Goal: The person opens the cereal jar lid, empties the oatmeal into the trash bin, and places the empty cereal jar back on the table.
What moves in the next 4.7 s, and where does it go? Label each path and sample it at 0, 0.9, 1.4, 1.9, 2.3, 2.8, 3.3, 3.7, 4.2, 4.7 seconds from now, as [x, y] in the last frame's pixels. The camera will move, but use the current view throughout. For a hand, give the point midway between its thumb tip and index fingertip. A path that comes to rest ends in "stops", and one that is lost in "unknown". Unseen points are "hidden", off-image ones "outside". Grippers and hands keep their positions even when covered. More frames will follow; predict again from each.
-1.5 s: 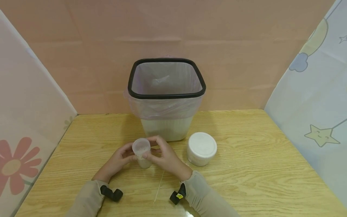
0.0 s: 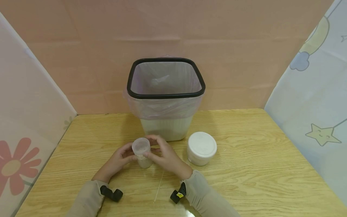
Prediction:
translucent round jar lid: [141, 146] [141, 146] [142, 145] [143, 144] [150, 140] [158, 139] [157, 144] [159, 150] [160, 153] [159, 155]
right hand: [146, 147] [143, 149] [145, 146] [146, 145] [152, 142] [158, 140] [159, 147] [160, 151] [161, 156] [160, 158]

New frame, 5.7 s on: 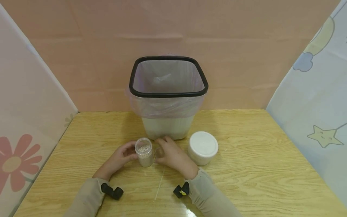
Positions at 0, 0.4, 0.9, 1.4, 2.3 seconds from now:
clear plastic cereal jar: [145, 154] [145, 154] [145, 153] [143, 149] [150, 137]
left hand: [142, 151] [142, 151] [141, 150] [139, 143] [140, 148]
right hand: [156, 153] [149, 157] [148, 156] [147, 150] [157, 134]

